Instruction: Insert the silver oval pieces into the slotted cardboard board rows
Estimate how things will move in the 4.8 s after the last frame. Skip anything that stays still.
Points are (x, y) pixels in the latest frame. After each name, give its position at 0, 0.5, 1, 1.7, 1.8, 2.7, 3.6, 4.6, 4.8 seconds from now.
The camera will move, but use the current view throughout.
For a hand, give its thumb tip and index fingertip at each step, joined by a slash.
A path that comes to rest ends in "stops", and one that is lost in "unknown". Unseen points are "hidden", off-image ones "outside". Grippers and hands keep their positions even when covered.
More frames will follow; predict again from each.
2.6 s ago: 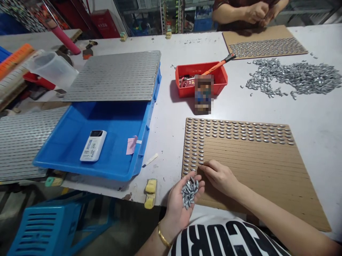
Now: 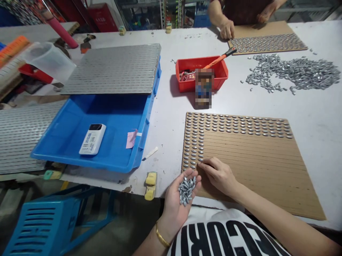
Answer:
handful of silver oval pieces: (186, 190) (188, 192) (187, 196) (188, 196) (189, 197) (192, 204) (192, 206) (188, 206) (187, 206)
silver oval piece: hidden hidden hidden hidden hidden (201, 184) (202, 188) (200, 173) (200, 173)
left hand: (186, 175)/(189, 170) (188, 176)/(192, 170) (186, 180)/(191, 175) (187, 179)/(192, 173) (189, 180)/(194, 173) (191, 187)/(197, 183) (191, 189)/(197, 184) (186, 188)/(193, 183) (186, 188)/(193, 183)
right hand: (207, 167)/(199, 166) (203, 184)/(194, 181) (208, 172)/(202, 172) (204, 184)/(195, 177) (203, 190)/(193, 185) (208, 189)/(202, 188) (210, 192)/(203, 190) (205, 179)/(199, 175) (205, 180)/(200, 176)

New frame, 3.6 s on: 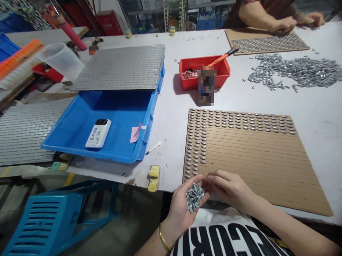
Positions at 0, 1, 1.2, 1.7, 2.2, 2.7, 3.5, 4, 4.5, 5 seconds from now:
handful of silver oval pieces: (194, 197) (190, 196) (190, 197) (192, 193) (198, 200) (198, 206) (193, 204) (194, 204) (193, 204) (165, 193)
silver oval piece: (204, 180) (202, 166) (202, 167) hidden hidden hidden hidden hidden hidden hidden
silver oval piece: hidden hidden hidden hidden hidden hidden hidden hidden (202, 190) (209, 181)
left hand: (194, 180)/(200, 177) (189, 179)/(196, 176) (188, 179)/(195, 175) (190, 176)/(196, 172) (198, 181)/(203, 177) (198, 188)/(203, 183) (191, 187)/(198, 182) (193, 185)/(199, 179) (192, 186)/(197, 181) (163, 180)/(167, 175)
right hand: (212, 184)/(205, 181) (207, 173)/(201, 169) (207, 174)/(202, 170) (209, 177)/(200, 171) (210, 186)/(205, 188) (214, 186)/(206, 184) (207, 174)/(205, 176) (204, 196)/(201, 197) (210, 197)/(202, 194) (218, 185)/(210, 184)

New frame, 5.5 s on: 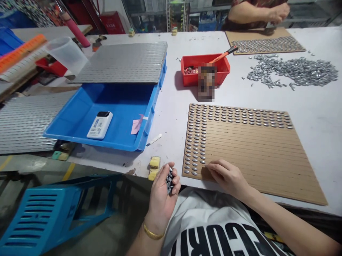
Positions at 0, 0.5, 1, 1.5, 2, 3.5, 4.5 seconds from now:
handful of silver oval pieces: (169, 181) (175, 189) (169, 184) (163, 191) (165, 191) (192, 200) (191, 202)
left hand: (170, 167)/(172, 166) (179, 174)/(179, 168) (170, 170)/(174, 169) (163, 177)/(166, 173) (165, 176)/(168, 174) (196, 187)/(195, 185) (195, 186)/(197, 185)
right hand: (213, 169)/(207, 169) (210, 170)/(203, 169) (207, 169)/(202, 169) (177, 174)/(175, 170) (172, 170)/(171, 169) (209, 175)/(201, 173) (208, 175)/(200, 173)

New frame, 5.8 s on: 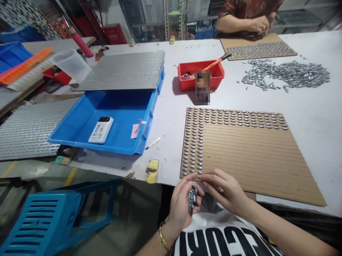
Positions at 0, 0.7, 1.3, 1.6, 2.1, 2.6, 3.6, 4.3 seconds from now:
handful of silver oval pieces: (192, 199) (212, 157) (204, 140) (200, 135) (201, 138) (198, 136) (202, 135) (203, 141)
silver oval piece: hidden hidden (211, 128) (211, 128) (204, 121) stops
left hand: (192, 180)/(196, 175) (214, 140)/(216, 150) (210, 127)/(209, 136) (208, 126)/(207, 133) (205, 126)/(203, 132) (202, 127)/(203, 129) (205, 126)/(209, 127) (205, 131)/(207, 133)
right hand: (208, 184)/(199, 179) (219, 147)/(214, 149) (220, 131)/(213, 133) (217, 131)/(211, 132) (209, 126)/(204, 126) (211, 123)/(205, 123) (215, 130)/(209, 128) (212, 128)/(205, 128)

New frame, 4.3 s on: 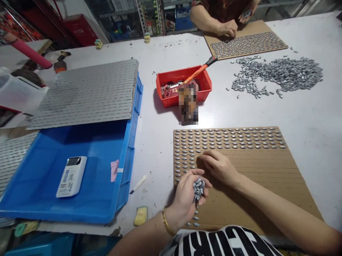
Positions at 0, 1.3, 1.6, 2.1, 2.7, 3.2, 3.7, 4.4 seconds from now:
handful of silver oval pieces: (198, 189) (191, 179) (191, 178) (196, 184) (178, 173) (183, 176) (189, 179) (195, 180)
silver oval piece: hidden (205, 174) (205, 175) (208, 175) (203, 164) (199, 159) stops
left hand: (199, 176)/(201, 174) (204, 174)/(200, 173) (204, 175)/(200, 172) (205, 175)/(203, 177) (179, 161)/(180, 160) (184, 164)/(185, 161) (190, 162)/(193, 167) (205, 174)/(205, 171)
right hand: (207, 160)/(199, 159) (208, 175)/(205, 176) (209, 177)/(205, 177) (211, 176)/(209, 178) (210, 169)/(205, 168) (203, 161)/(198, 162) (203, 161)/(200, 164) (207, 178)/(206, 182)

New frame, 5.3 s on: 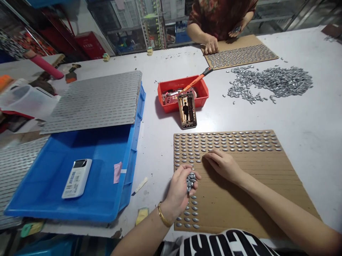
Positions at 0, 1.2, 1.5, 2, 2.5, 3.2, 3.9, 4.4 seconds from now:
handful of silver oval pieces: (191, 181) (192, 182) (194, 186) (199, 188) (195, 185) (192, 184) (195, 189) (167, 171)
silver oval piece: hidden (203, 174) (202, 172) (209, 160) (204, 157) stops
left hand: (191, 169)/(191, 168) (201, 173)/(198, 175) (200, 172)/(201, 177) (200, 173)/(199, 175) (204, 175)/(202, 177) (205, 177)/(200, 175) (202, 176)/(200, 176) (167, 160)/(170, 159)
right hand: (209, 158)/(205, 159) (206, 176)/(204, 177) (209, 176)/(202, 175) (215, 163)/(209, 163) (210, 163)/(203, 161) (210, 163)/(201, 160) (207, 180)/(198, 174) (217, 168)/(213, 167)

